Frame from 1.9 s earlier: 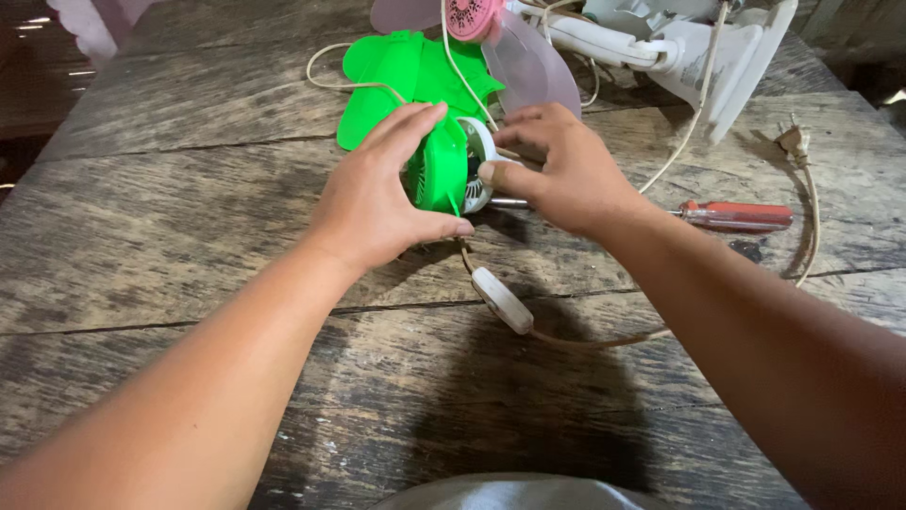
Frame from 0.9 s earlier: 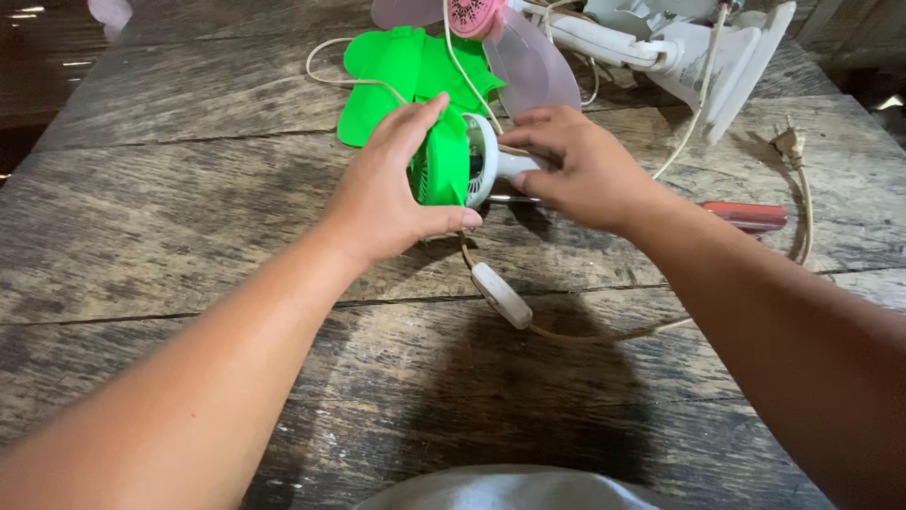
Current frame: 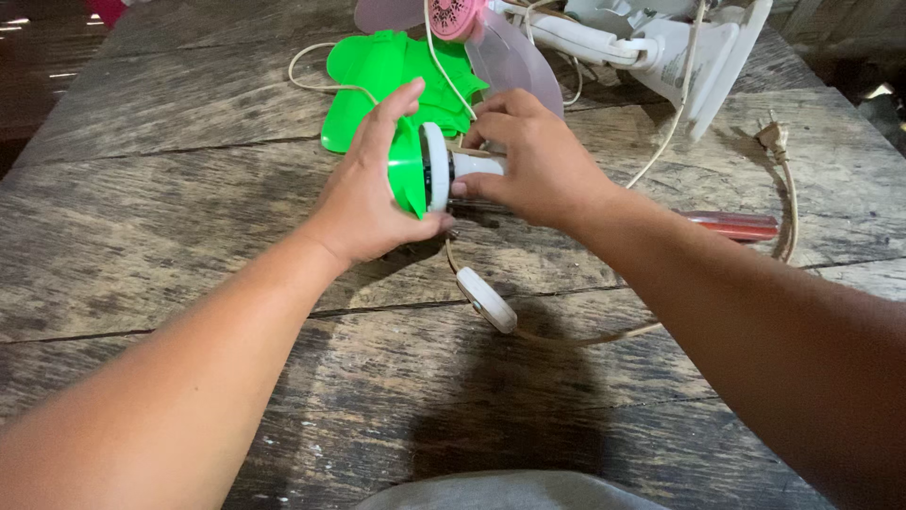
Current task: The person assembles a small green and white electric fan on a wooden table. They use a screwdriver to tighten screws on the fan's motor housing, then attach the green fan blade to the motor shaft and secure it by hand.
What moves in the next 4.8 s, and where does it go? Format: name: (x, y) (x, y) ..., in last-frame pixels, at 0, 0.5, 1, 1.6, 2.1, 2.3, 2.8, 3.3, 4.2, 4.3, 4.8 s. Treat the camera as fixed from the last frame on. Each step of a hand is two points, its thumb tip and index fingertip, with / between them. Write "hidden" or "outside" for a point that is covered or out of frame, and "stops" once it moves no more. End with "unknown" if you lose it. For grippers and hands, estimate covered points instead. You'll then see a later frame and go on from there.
green and white fan motor housing: (432, 167) (417, 159) (419, 157) (421, 158) (368, 133) (374, 139) (365, 136) stops
long screwdriver with red handle: (692, 221) (692, 221) (692, 221) (692, 221) (604, 213) (598, 210) (591, 206) (581, 195) (572, 203) stops
left hand: (446, 225)/(418, 85) (446, 211)/(402, 111) (451, 217)/(407, 100) (457, 208)/(406, 87) (394, 177)/(327, 84) (395, 192)/(343, 95) (393, 184)/(326, 95) stops
right hand: (461, 195)/(472, 146) (457, 174)/(450, 118) (459, 203)/(430, 131) (464, 203)/(437, 122) (630, 233)/(645, 204) (654, 247)/(672, 216) (657, 238)/(668, 225) (651, 230)/(657, 218) (635, 239)/(642, 230) (634, 239)/(642, 228) (629, 240)/(634, 224)

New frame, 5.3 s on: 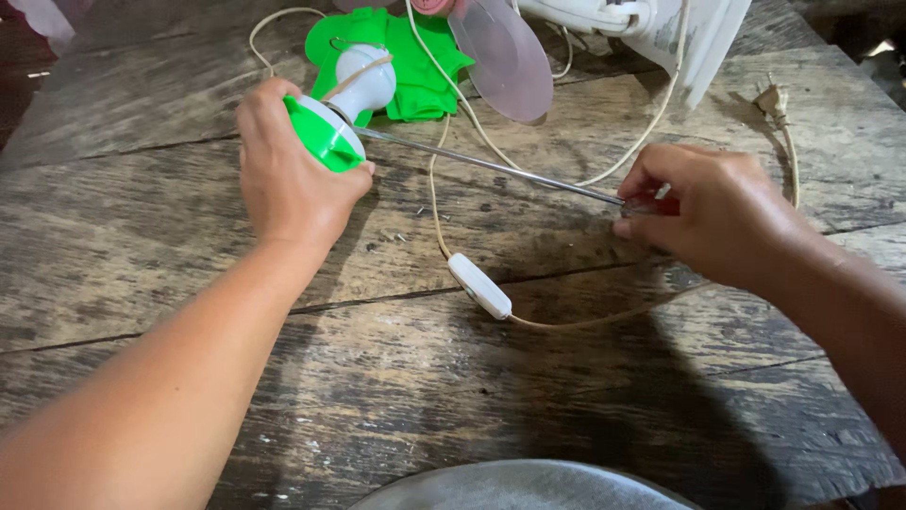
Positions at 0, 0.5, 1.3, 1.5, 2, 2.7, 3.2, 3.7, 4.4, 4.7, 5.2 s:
long screwdriver with red handle: (552, 183) (542, 192) (552, 190) (552, 196) (549, 202) (539, 205) (548, 207) (542, 199) (545, 184) (537, 191) (530, 198)
right hand: (613, 224)/(634, 204) (624, 229)/(632, 228) (615, 218)/(629, 220) (608, 215)/(624, 226) (601, 242)/(612, 235) (598, 224)/(605, 254) (590, 246)/(599, 231) (595, 224)/(594, 228) (587, 225)/(622, 218) (588, 200)/(598, 221) (593, 211)/(599, 226)

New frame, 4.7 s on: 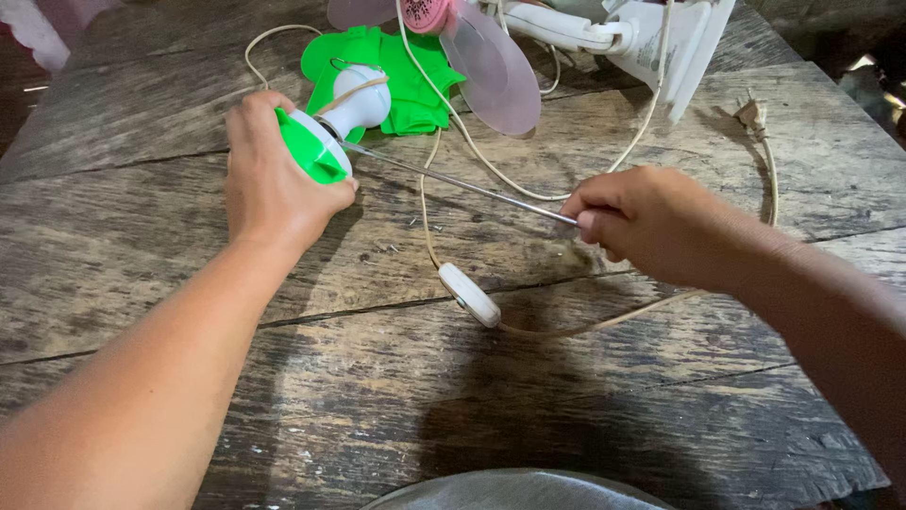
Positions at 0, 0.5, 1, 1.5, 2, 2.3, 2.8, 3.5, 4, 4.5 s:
long screwdriver with red handle: (520, 204) (513, 211) (513, 191) (522, 190) (530, 187) (534, 181) (533, 168) (532, 190) stops
right hand: (570, 213)/(581, 233) (575, 223)/(582, 237) (575, 204)/(583, 206) (585, 206)/(558, 197) (584, 217)/(607, 208) (584, 208)/(611, 205) (584, 200)/(612, 183) (589, 221)/(615, 219) (595, 204)/(597, 211) (587, 227)/(588, 193)

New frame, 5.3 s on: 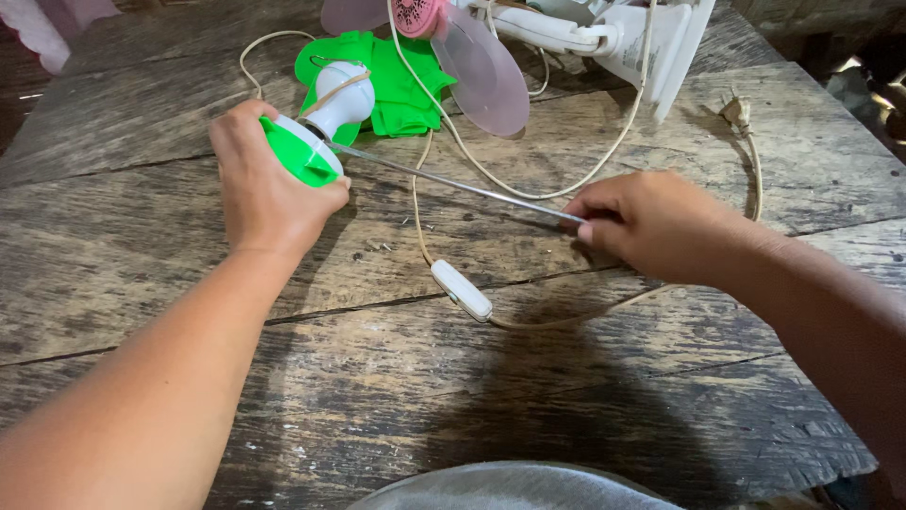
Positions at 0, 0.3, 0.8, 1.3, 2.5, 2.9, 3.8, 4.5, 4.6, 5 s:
green and white fan motor housing: (313, 136) (314, 139) (314, 139) (313, 139) (306, 143) (301, 156) (306, 164) (276, 160) (269, 158) (263, 155)
long screwdriver with red handle: (521, 204) (523, 200) (520, 199) (524, 201) (541, 203) (574, 198) (554, 159) (515, 168) (509, 173) (508, 170)
left hand: (342, 180)/(267, 108) (344, 186)/(271, 112) (342, 185)/(268, 112) (342, 184)/(268, 113) (336, 191)/(262, 120) (325, 208)/(261, 121) (318, 205)/(298, 121) (259, 177)/(254, 103) (254, 176)/(249, 104) (251, 170)/(178, 133)
right hand: (573, 239)/(578, 237) (572, 245)/(584, 211) (567, 227)/(569, 227) (593, 237)/(576, 224) (590, 255)/(581, 209) (597, 246)/(601, 211) (610, 190)/(620, 168) (561, 191)/(559, 167) stops

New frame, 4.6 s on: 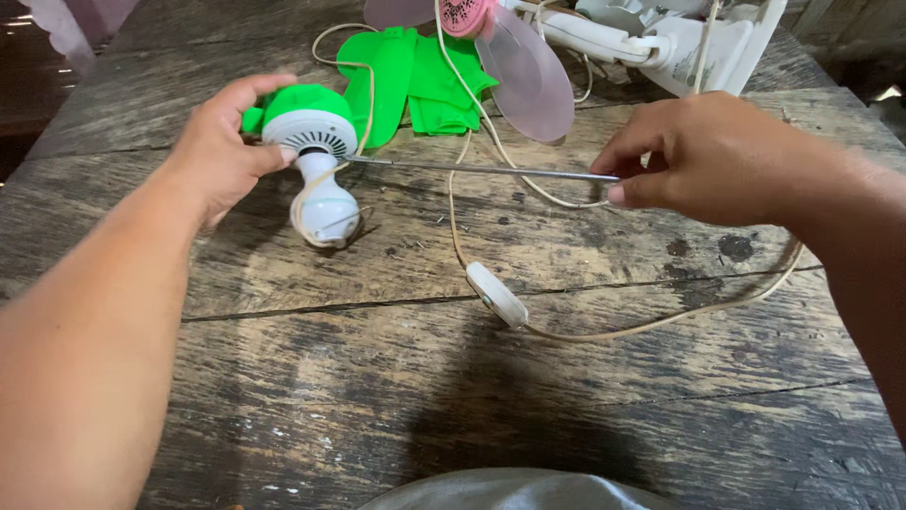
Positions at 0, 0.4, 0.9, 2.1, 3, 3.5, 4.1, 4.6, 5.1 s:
green and white fan motor housing: (310, 143) (304, 140) (298, 138) (298, 138) (294, 134) stops
long screwdriver with red handle: (552, 174) (552, 171) (528, 204) (508, 198) (500, 220) (506, 227) (510, 208) (514, 218) (508, 214)
left hand: (295, 161)/(296, 88) (293, 154)/(225, 113) (287, 176)/(259, 96) (293, 187)/(250, 103) stops
right hand: (609, 197)/(600, 174) (605, 200)/(604, 178) (581, 218)/(565, 205) (544, 230)/(524, 205) (543, 238)/(525, 230) (534, 250)/(528, 265) (550, 240)/(539, 211) (550, 241)/(542, 241) (536, 241)/(546, 253)

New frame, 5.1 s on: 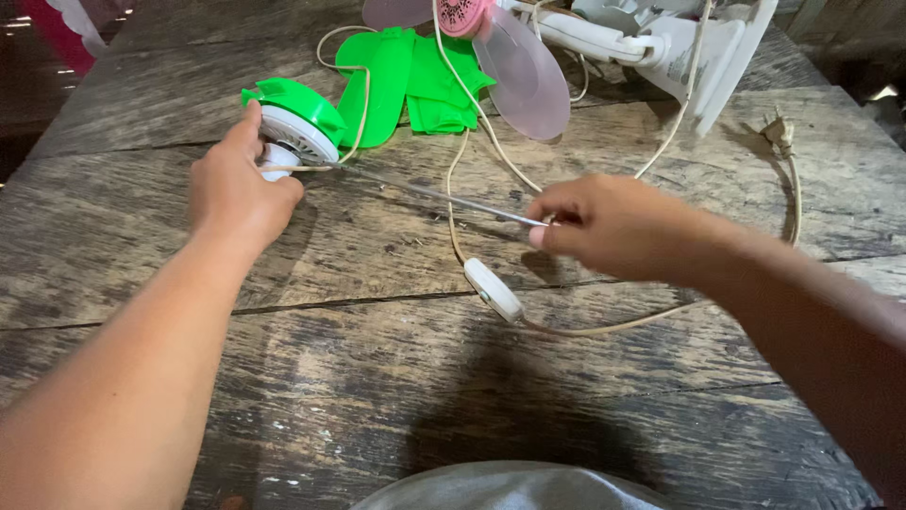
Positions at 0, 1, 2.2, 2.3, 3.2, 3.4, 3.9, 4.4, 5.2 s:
long screwdriver with red handle: (507, 215) (508, 224) (500, 206) (501, 205) (494, 203) (494, 218) (496, 200) (506, 207) (576, 212)
left hand: (292, 186)/(247, 103) (290, 189)/(248, 106) (290, 191)/(248, 108) (290, 191)/(250, 107) (290, 189)/(249, 106) (291, 190)/(250, 107) (292, 189)/(250, 105) (290, 187)/(247, 103) (306, 173)/(243, 119)
right hand: (535, 242)/(545, 254) (538, 256)/(551, 233) (522, 219)/(531, 228) (522, 220)/(532, 222) (518, 218)/(520, 224) (510, 235)/(528, 231) (514, 220)/(529, 199) (529, 233)/(547, 213) (557, 192)/(577, 179)

